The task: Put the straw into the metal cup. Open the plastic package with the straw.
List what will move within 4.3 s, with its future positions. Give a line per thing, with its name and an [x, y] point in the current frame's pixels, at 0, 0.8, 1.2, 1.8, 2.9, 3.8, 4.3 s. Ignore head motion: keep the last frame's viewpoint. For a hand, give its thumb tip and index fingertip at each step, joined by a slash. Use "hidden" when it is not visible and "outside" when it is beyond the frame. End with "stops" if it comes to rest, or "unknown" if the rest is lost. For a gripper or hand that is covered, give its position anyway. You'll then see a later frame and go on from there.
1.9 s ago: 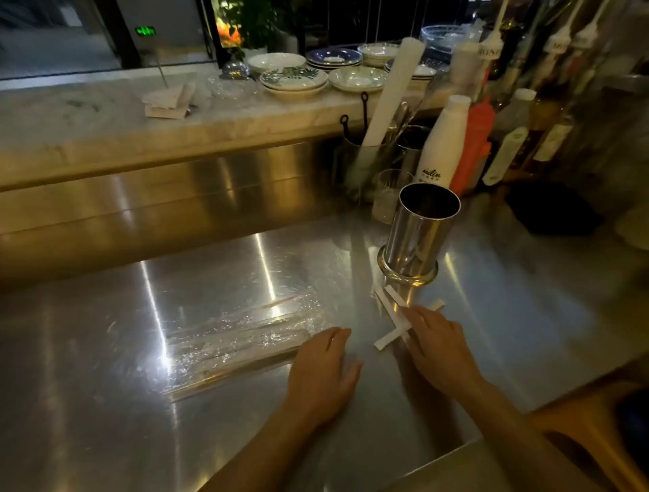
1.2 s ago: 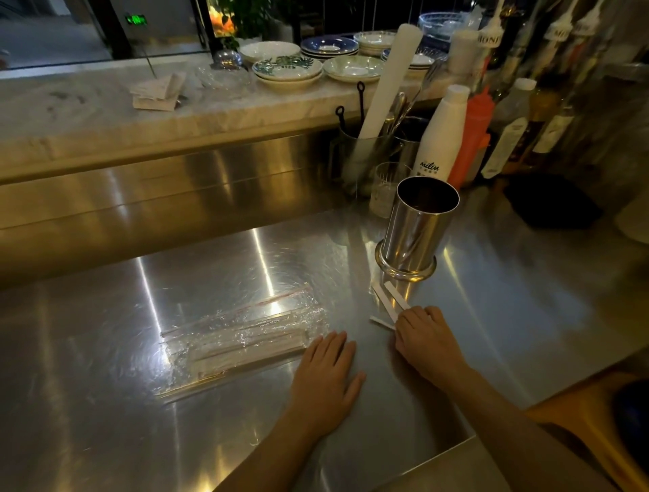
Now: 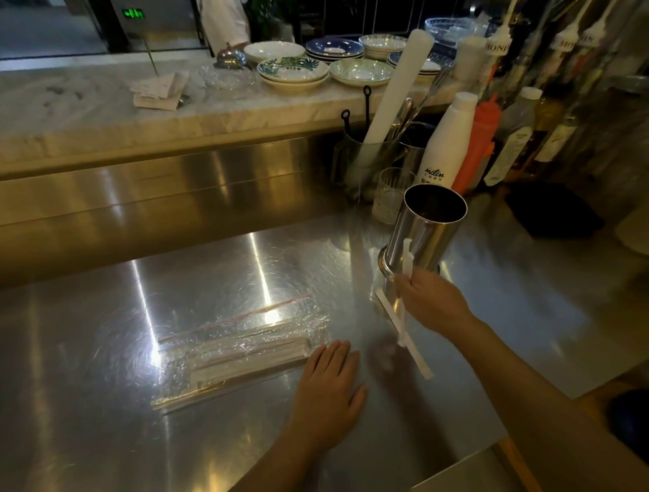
white paper-wrapped straw: [406, 289] [424, 202] [412, 198] [412, 198] [412, 198] hidden hidden
white paper-wrapped straw: [406, 337] [406, 337] [406, 337] [396, 342] [428, 185] hidden hidden
clear plastic bag: [241, 351] [241, 351] [241, 351] [241, 351] [241, 351] [242, 349] [242, 325]
bundle of white wrapped straws: [250, 361] [250, 361] [250, 361] [250, 361] [250, 361] [253, 356] [251, 336]
left hand: [366, 386]/[356, 358] [367, 386]/[357, 356] [367, 386]/[357, 357] [366, 385]/[357, 355] [369, 386]/[359, 359] [227, 347]/[227, 321] [227, 359]/[231, 337]
right hand: [395, 269]/[400, 298] [433, 202]/[447, 203] [421, 194]/[423, 191] [383, 336]/[383, 321] [417, 178]/[422, 177] [277, 359]/[271, 322] [283, 329]/[276, 322]

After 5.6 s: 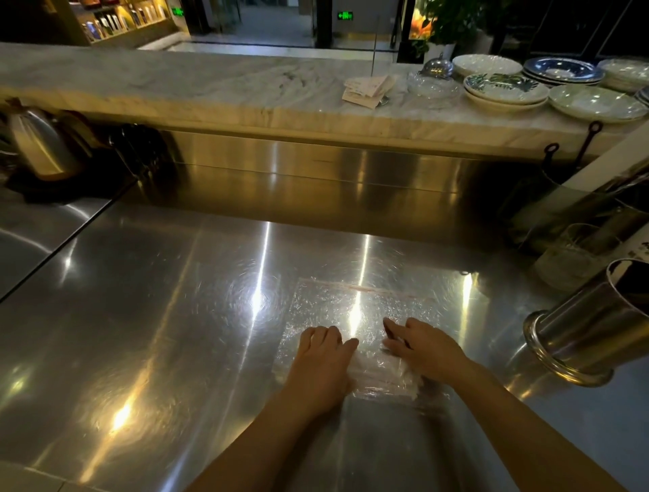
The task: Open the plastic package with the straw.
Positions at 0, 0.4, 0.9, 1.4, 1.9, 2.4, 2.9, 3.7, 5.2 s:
clear plastic bag: [360, 338] [364, 336] [364, 353] [362, 361] [363, 383] [357, 377] [355, 357] [328, 341] [335, 299]
bundle of white wrapped straws: [363, 373] [360, 375] [357, 406] [348, 433] [336, 463] [326, 451] [334, 437] [332, 420] [373, 364]
left hand: [353, 370]/[355, 332] [327, 397]/[342, 380] [365, 407]/[363, 368] [345, 465]/[350, 425] [352, 466]/[350, 417] [343, 455]/[350, 400] [357, 439]/[356, 390] [388, 284]/[395, 274] [357, 246]/[355, 244]
right hand: [383, 337]/[384, 324] [380, 339]/[390, 306] [381, 350]/[390, 303] [385, 343]/[395, 298] [388, 342]/[404, 301] [432, 336]/[465, 323] [405, 350]/[412, 357] [368, 309]/[376, 308] [439, 301]/[430, 302]

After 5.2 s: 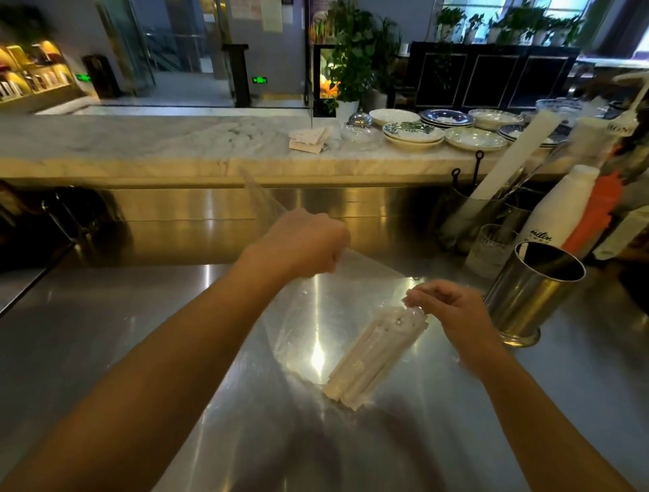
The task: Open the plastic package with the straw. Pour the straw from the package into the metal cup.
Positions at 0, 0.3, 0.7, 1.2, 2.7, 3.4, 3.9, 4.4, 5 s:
clear plastic bag: [330, 309] [323, 285] [310, 282] [318, 281] [299, 270] [294, 288] [332, 280] [375, 266] [371, 279]
bundle of white wrapped straws: [375, 355] [390, 319] [384, 314] [397, 309] [406, 276] [390, 303] [432, 304] [464, 290] [436, 297]
left hand: [340, 260]/[340, 257] [328, 226]/[326, 229] [308, 228]/[312, 232] [305, 233]/[307, 237] [413, 195]/[408, 198] [416, 242]/[413, 243] [343, 243]/[342, 243] [302, 230]/[302, 230] [284, 229]/[289, 230]
right hand: [412, 293]/[405, 296] [427, 265]/[421, 267] [424, 256]/[416, 257] [438, 250]/[428, 252] [414, 313]/[412, 302] [457, 288]/[455, 264] [464, 252]/[460, 247] [494, 216]/[490, 217] [483, 224]/[477, 222]

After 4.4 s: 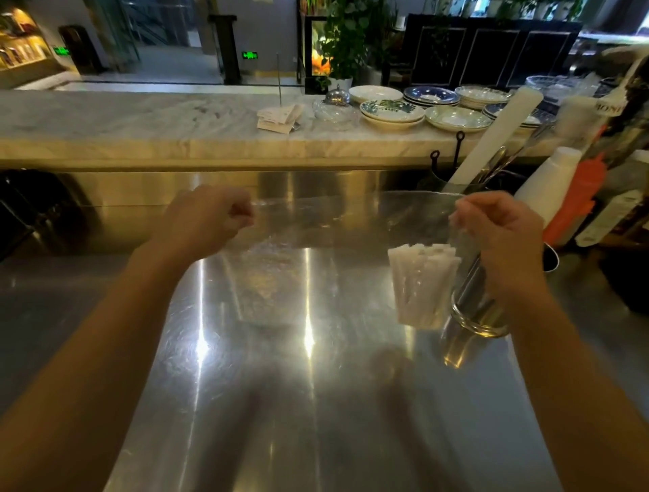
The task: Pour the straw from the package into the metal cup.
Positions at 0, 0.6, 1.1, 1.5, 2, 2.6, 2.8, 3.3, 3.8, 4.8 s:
clear plastic bag: [330, 259] [328, 272] [338, 262] [340, 263] [353, 267] [360, 276] [362, 283] [365, 282] [372, 244] outside
bundle of white wrapped straws: [423, 284] [395, 291] [394, 301] [389, 301] [382, 310] [342, 319] [341, 322] [346, 321] [348, 290] [605, 261]
left hand: [254, 218]/[254, 218] [237, 217]/[243, 219] [248, 238]/[250, 239] [247, 229]/[248, 231] [353, 245]/[345, 189] [355, 228]/[359, 230] [380, 237]/[374, 235] [356, 243]/[344, 245] [382, 187]/[374, 189] outside
right hand: [457, 204]/[452, 205] [447, 212]/[440, 210] [454, 178]/[448, 177] [446, 191]/[440, 186] [453, 203]/[449, 198] [471, 225]/[469, 222] [460, 234]/[458, 230] [451, 302]/[452, 295] [448, 327]/[448, 319] outside

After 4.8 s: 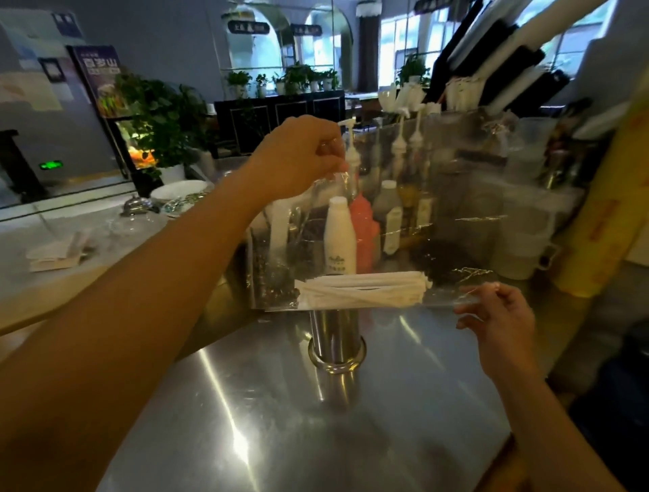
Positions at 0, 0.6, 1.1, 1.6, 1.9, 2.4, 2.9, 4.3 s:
clear plastic bag: [380, 218] [426, 192] [414, 184] [395, 179] [379, 174] [369, 177] [363, 172] [318, 158]
bundle of white wrapped straws: [362, 290] [407, 267] [419, 248] [404, 252] [372, 264] [353, 276] [350, 274] [333, 292]
left hand: [348, 162]/[340, 163] [378, 152]/[369, 152] [363, 146]/[358, 145] [331, 166]/[329, 166] [310, 173]/[308, 174] [309, 176]/[306, 175] [300, 170]/[297, 171] [247, 159]/[246, 163]
right hand: [487, 283]/[480, 284] [531, 242]/[529, 243] [538, 203]/[537, 203] [514, 189]/[510, 188] [490, 179]/[487, 179] [482, 180]/[479, 182] [405, 231]/[397, 229] [378, 167]/[377, 174]

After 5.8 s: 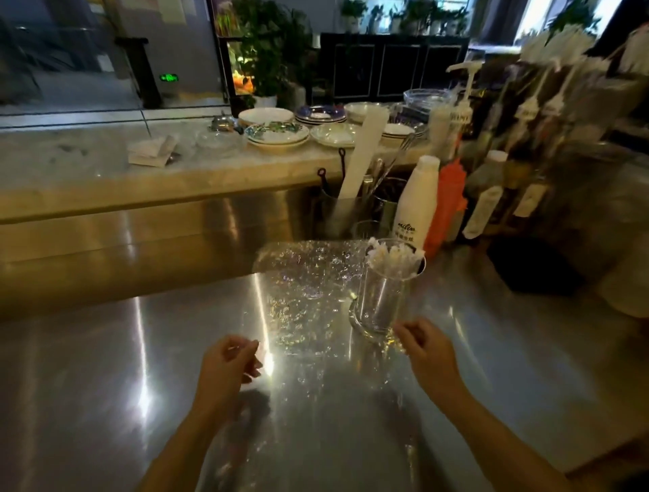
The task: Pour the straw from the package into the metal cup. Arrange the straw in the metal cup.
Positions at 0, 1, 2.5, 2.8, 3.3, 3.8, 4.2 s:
clear plastic bag: [319, 350] [321, 369] [321, 369] [321, 369] [321, 369] [295, 436] [282, 450]
left hand: [254, 344]/[255, 350] [354, 269]/[352, 262] [388, 251]/[388, 240] [396, 242]/[392, 229] [311, 270]/[304, 261] [234, 391]/[228, 380] [237, 405]/[213, 374]
right hand: [392, 327]/[394, 334] [418, 269]/[418, 265] [395, 247]/[390, 241] [396, 241]/[391, 239] [357, 254]/[354, 247] [368, 365]/[369, 363] [358, 388]/[352, 384]

